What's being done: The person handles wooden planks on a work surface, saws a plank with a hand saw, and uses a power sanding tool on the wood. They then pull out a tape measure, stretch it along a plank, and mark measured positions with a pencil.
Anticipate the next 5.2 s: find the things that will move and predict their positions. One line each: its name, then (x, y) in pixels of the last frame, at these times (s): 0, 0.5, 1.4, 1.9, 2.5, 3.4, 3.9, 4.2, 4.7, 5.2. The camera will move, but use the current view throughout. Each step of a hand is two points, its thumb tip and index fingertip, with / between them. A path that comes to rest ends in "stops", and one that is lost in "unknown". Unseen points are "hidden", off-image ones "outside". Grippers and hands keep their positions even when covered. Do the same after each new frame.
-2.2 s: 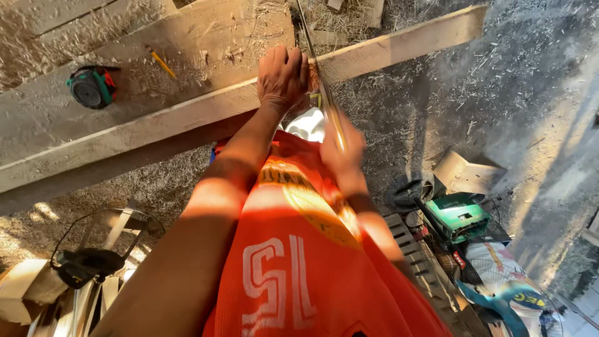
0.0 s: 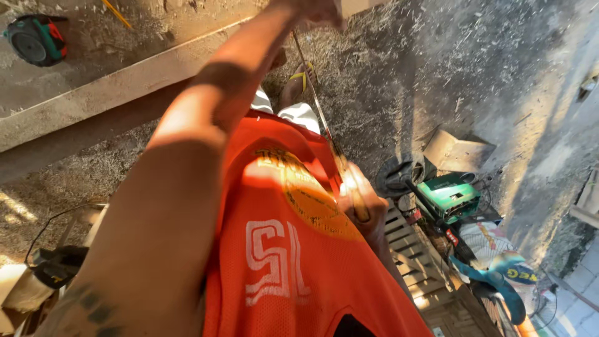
hand saw with wooden handle: (323, 122) (311, 75) (343, 51) outside outside outside outside outside outside outside
long wooden plank: (126, 84) (126, 84) (126, 84) (126, 84) (126, 84) (126, 84) (76, 98) (70, 98) (84, 99) (84, 99)
short wooden plank piece: (360, 6) outside outside outside outside hidden hidden hidden hidden hidden
teal and black tape measure: (36, 40) (36, 40) (36, 40) (36, 40) (36, 40) (36, 40) (36, 40) (36, 40) (47, 15) (105, 21)
yellow pencil: (117, 14) (117, 14) (117, 14) (117, 14) (117, 14) (117, 14) (117, 14) (117, 14) outside (141, 35)
left hand: (338, 22)/(327, 7) (338, 32)/(328, 13) (345, 32)/(332, 1) (209, 6)/outside outside outside (173, 42)/(159, 34) (149, 37)/(131, 29) (101, 11)/outside (128, 25)/outside
right hand: (347, 189)/(353, 170) (313, 99)/(318, 79) (334, 81)/(349, 64) (252, 45)/(248, 11) outside (169, 12)/outside (211, 8)/outside outside (144, 7)/outside (166, 53)/(157, 26)

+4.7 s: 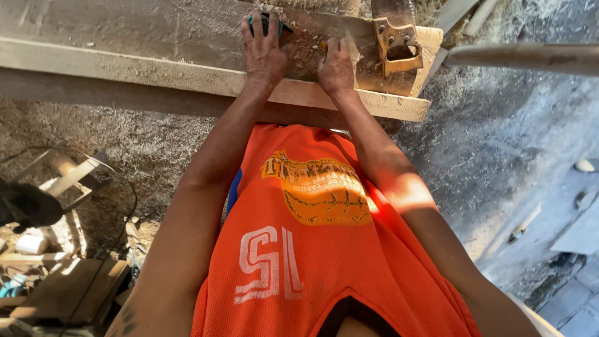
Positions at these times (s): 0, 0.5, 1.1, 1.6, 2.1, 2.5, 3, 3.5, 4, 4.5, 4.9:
long wooden plank: (206, 80) (206, 80) (240, 78) (298, 82) (336, 108) (362, 133) (336, 131) (359, 128) (349, 95) (310, 93) (290, 97)
teal and black tape measure: (265, 25) (294, 49) (317, 50) (317, 60) stops
yellow pencil: (324, 45) (326, 76) (385, 92) (406, 116) (429, 143) (441, 177) hidden hidden hidden hidden hidden
left hand: (290, 39)/(271, 3) (301, 58)/(295, 31) (320, 64)/(328, 31) (353, 107)/(343, 112) (382, 124)/(369, 121) (369, 151)/(372, 131) (342, 172)/(360, 146) (390, 139)/(378, 128) (401, 105)/(392, 111) (362, 90)/(350, 93) (346, 78)/(325, 70)
right hand: (324, 55)/(328, 38) (321, 91)/(328, 72) (387, 86)/(387, 81) (401, 107)/(402, 106) (402, 139)/(406, 128) (406, 168)/(423, 155) (413, 184)/(424, 167) (419, 160)/(424, 152) (426, 103)/(434, 105) (402, 83)/(403, 83) (386, 95)/(389, 93)

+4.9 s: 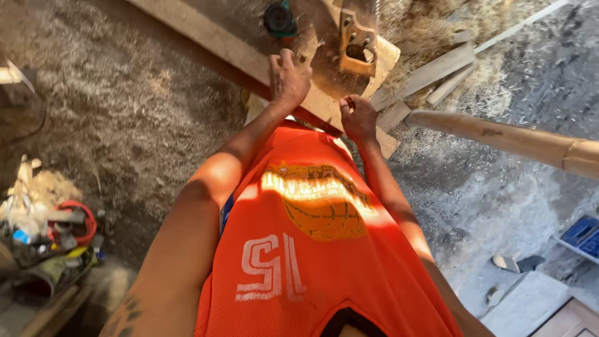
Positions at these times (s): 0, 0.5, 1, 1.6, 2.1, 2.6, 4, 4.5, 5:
long wooden plank: (248, 61) (206, 34) (226, 47) (250, 65) (236, 55) (219, 44) (180, 25) stops
teal and black tape measure: (280, 22) (285, 26) (318, 95) (315, 93) (310, 89) (303, 80) (292, 75) (216, 17) (207, 15)
yellow pencil: hidden hidden (347, 120) (397, 160) (392, 160) (389, 148) (347, 138) (271, 82) (276, 81)
left hand: (309, 70)/(292, 55) (294, 51)/(301, 24) (326, 120)/(309, 100) (325, 109)/(303, 92) (319, 98)/(307, 82) (314, 90)/(301, 73) (304, 84)/(292, 65) (229, 32)/(226, 17) (215, 25)/(215, 21)
right hand: (340, 100)/(344, 102) (321, 93)/(322, 93) (336, 112)/(335, 115) (400, 139)/(400, 141) (397, 139)/(396, 146) (389, 130)/(394, 139) (366, 135)/(349, 129) (265, 71)/(269, 73) (269, 67)/(270, 71)

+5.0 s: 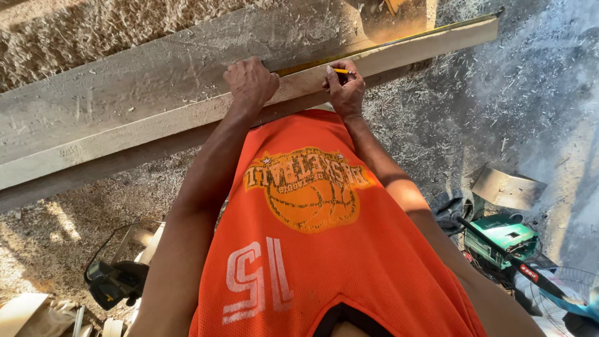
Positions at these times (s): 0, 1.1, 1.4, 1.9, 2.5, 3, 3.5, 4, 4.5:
long wooden plank: (217, 109) (217, 109) (217, 109) (217, 109) (217, 109) (217, 109) (217, 109) (297, 75) (320, 75)
teal and black tape measure: (257, 77) (266, 81) (262, 81) (246, 79) (242, 65) (271, 41) (270, 36) hidden hidden
yellow pencil: (342, 71) (358, 88) (357, 86) (329, 80) (305, 88) hidden hidden hidden hidden
left hand: (263, 78)/(258, 75) (276, 82)/(265, 82) (274, 81)/(259, 79) (262, 77)/(243, 73) (260, 65)/(243, 61) (287, 40)/(267, 21) (328, 39)/(311, 10) (411, 59)/(396, 71) (485, 87)/(465, 77)
right hand: (329, 67)/(330, 69) (346, 83)/(346, 85) (345, 82)/(346, 84) (318, 76)/(322, 77) (297, 81)/(295, 89) (358, 66)/(355, 66) (385, 57)/(386, 58) (443, 25)/(450, 28) (522, 67)/(488, 58)

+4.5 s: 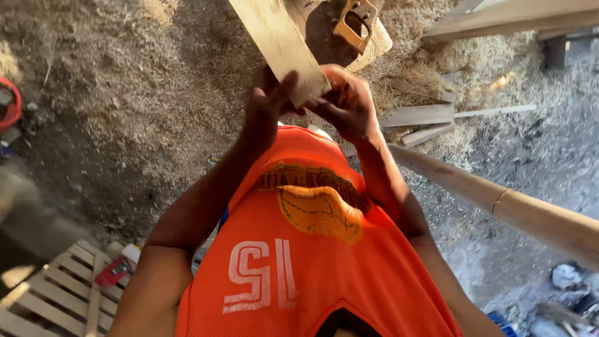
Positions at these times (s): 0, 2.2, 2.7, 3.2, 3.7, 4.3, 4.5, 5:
long wooden plank: (276, 45) hidden hidden hidden (244, 37) (247, 39) (250, 42) (287, 30)
yellow pencil: hidden hidden hidden hidden (271, 101) (274, 103) (276, 106) (300, 96)

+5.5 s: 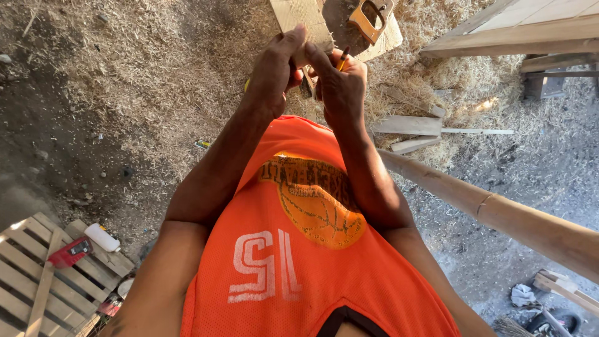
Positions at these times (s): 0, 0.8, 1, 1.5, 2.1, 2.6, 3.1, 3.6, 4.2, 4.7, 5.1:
long wooden plank: (301, 21) (292, 31) (294, 34) (309, 46) (326, 47) outside outside outside stops
teal and black tape measure: hidden hidden hidden hidden hidden hidden outside outside (319, 56) (320, 20) (319, 18)
yellow pencil: (342, 61) hidden hidden hidden (358, 116) hidden hidden hidden hidden (353, 133) (353, 137)
left hand: (295, 27)/(299, 48) (272, 36)/(290, 64) (292, 49)/(297, 59) (337, 80)/(324, 84) (343, 88)/(333, 82) (319, 44)/(329, 44) (328, 24)/(339, 5) outside (319, 72)/(312, 58) (324, 41)/(319, 16) (322, 38)/(321, 12)
right hand: (313, 48)/(308, 62) (311, 55)/(305, 73) (312, 60)/(309, 79) (336, 81)/(336, 97) (356, 102)/(354, 113) (351, 115)/(346, 127) (354, 112)/(337, 121) (330, 92)/(320, 90) (319, 76)/(316, 76) (359, 115)/(360, 117) (360, 127)/(352, 121)

